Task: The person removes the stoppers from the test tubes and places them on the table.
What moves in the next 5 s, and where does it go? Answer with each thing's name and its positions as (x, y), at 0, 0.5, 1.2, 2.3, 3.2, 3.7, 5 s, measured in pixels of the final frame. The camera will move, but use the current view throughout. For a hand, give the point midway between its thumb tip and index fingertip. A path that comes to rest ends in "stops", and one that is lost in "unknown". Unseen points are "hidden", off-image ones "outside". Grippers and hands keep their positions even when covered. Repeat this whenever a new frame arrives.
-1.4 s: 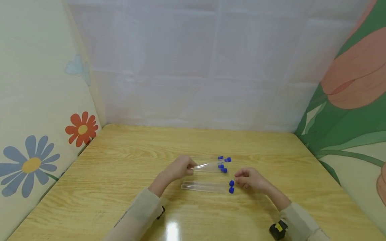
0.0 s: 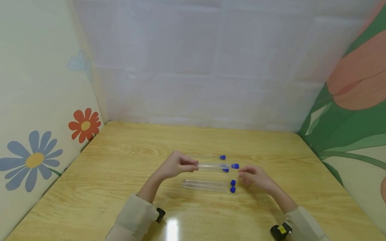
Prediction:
right hand: (243, 174) (244, 162) (240, 167) (240, 169) (244, 164) (243, 165) (243, 167)

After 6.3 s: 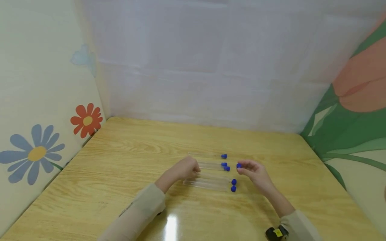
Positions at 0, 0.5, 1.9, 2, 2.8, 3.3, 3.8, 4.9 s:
blue stopper: (239, 165) (238, 166) (238, 166) (237, 166) (235, 170) (234, 175) stops
left hand: (198, 178) (196, 174) (195, 175) (194, 173) (198, 171) (197, 170) (196, 171) (198, 165)
right hand: (242, 169) (241, 169) (239, 168) (239, 168) (238, 173) (238, 177) (239, 178) (239, 171)

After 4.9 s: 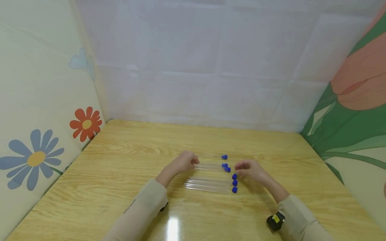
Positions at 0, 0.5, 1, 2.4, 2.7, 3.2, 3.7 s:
clear test tube: (209, 169) (209, 169) (210, 170) (211, 172) (211, 172) (213, 169) (216, 159)
blue stopper: (228, 169) (228, 169) (228, 171) (230, 174) (230, 173) (233, 169) (236, 157)
left hand: (199, 167) (200, 168) (201, 170) (199, 171) (199, 171) (202, 172) (208, 163)

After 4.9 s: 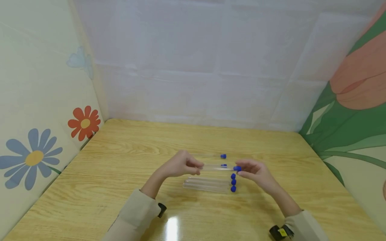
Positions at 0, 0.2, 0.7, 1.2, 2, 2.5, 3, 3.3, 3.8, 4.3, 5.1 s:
clear test tube: (216, 168) (216, 168) (215, 167) (215, 166) (214, 166) (212, 168) (211, 171) (209, 173) stops
left hand: (205, 170) (205, 170) (206, 170) (203, 168) (204, 167) (202, 169) (203, 172) (203, 175) (195, 172) stops

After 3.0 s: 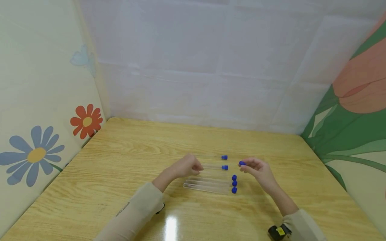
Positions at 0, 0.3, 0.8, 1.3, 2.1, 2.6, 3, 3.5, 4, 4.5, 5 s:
blue stopper: (242, 164) (241, 165) (241, 165) (241, 166) (240, 167) (239, 165) (237, 165) (234, 166) (233, 171) (232, 174) (233, 174)
left hand: (204, 173) (203, 175) (196, 173) (197, 174) (196, 172) (196, 174) (193, 171) (197, 171) (197, 171) (195, 171) (201, 163)
right hand: (246, 166) (245, 167) (245, 168) (244, 168) (244, 169) (242, 167) (241, 167) (238, 166) (236, 171) (237, 174) (236, 167)

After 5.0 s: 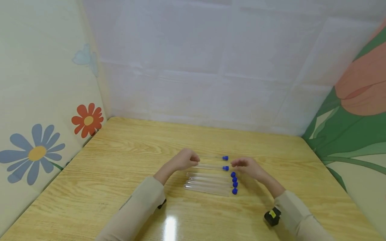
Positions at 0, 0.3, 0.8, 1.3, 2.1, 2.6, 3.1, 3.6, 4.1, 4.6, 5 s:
clear test tube: (207, 167) (207, 167) (207, 167) (207, 166) (207, 166) (209, 165) (213, 160) (215, 164) (216, 166) (218, 167) (220, 168)
blue stopper: (226, 168) (226, 168) (226, 168) (226, 167) (226, 167) (228, 166) (232, 160) (235, 165) (236, 167) (239, 168) (241, 168)
left hand: (202, 164) (202, 165) (201, 166) (199, 168) (200, 167) (201, 165) (203, 163) (205, 165) (206, 166) (209, 168) (210, 169)
right hand: (237, 167) (236, 167) (236, 169) (236, 169) (236, 170) (238, 170) (244, 162) (242, 163) (239, 167) (242, 170) (244, 171)

